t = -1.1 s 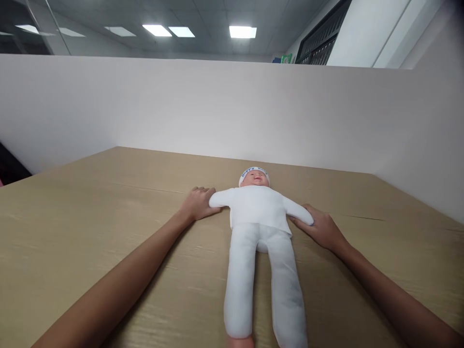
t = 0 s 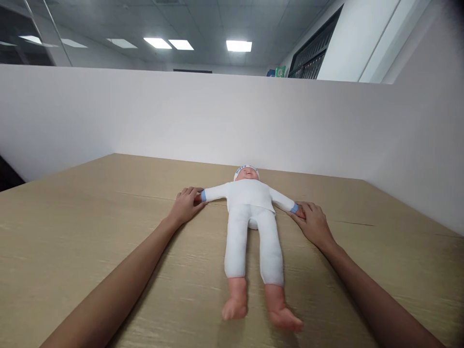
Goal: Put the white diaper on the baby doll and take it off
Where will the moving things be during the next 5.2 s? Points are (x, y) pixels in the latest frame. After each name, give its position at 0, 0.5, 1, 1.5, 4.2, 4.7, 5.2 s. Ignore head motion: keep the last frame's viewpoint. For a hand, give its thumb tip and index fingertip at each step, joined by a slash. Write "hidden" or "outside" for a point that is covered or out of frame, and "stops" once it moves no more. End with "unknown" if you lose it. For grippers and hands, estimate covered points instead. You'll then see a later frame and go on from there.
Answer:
right hand: (291, 212)/(295, 205) (287, 213)/(293, 202) (302, 214)/(301, 208) (303, 214)/(302, 209) unknown

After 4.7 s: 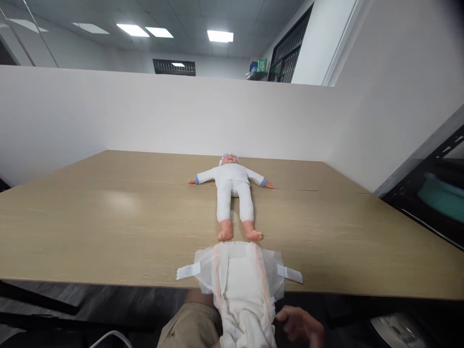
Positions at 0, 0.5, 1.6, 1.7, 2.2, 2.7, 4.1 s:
baby doll in white clothes: (233, 181) (233, 181) (231, 179) (231, 173) (232, 171) (229, 170) (230, 178)
white diaper: hidden (242, 304) (240, 270) (239, 257) (233, 215) (227, 198) (231, 198)

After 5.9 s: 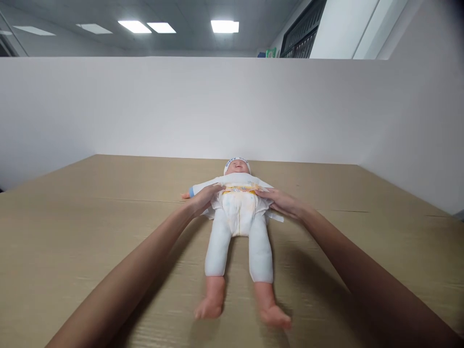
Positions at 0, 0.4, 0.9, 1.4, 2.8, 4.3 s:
right hand: (252, 191)/(247, 193) (268, 207)/(273, 207) (275, 217)/(286, 221) (252, 189)/(261, 197) (219, 201)/(230, 199) (248, 237)/(250, 240)

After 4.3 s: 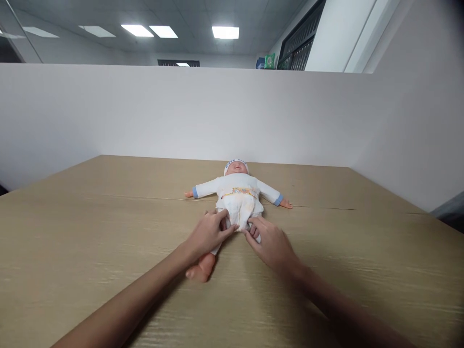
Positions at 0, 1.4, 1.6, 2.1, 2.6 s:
left hand: (238, 226)/(225, 229) (235, 219)/(232, 223) (231, 214)/(233, 219) (230, 218)/(228, 219) (208, 201)/(205, 192)
right hand: (246, 229)/(249, 232) (245, 223)/(250, 230) (246, 221)/(249, 225) (251, 221)/(252, 223) (273, 202)/(276, 195)

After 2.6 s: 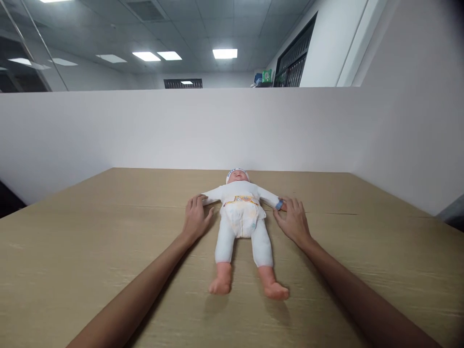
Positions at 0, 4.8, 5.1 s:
baby doll in white clothes: (241, 204) outside outside
white diaper: (242, 217) outside outside
left hand: (213, 208)/(210, 200) outside outside
right hand: (275, 208)/(277, 201) outside outside

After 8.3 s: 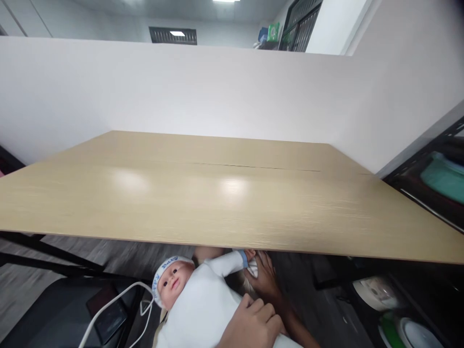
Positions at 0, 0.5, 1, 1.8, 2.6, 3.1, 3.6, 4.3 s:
baby doll in white clothes: (221, 319) (219, 313) (220, 317) outside (268, 288) (257, 255) (243, 219) (235, 181)
left hand: (281, 333)/(274, 329) (281, 329)/(267, 324) (278, 329)/(268, 326) outside (205, 270)/(201, 239) (214, 241)/(214, 224) (208, 209)/(201, 203) (208, 174)/(202, 167)
right hand: (247, 269)/(251, 253) (268, 250)/(260, 247) (272, 253)/(263, 251) (217, 285)/(208, 274) (284, 235)/(277, 223) (290, 234)/(295, 233) (273, 211)/(282, 211) (258, 174)/(263, 173)

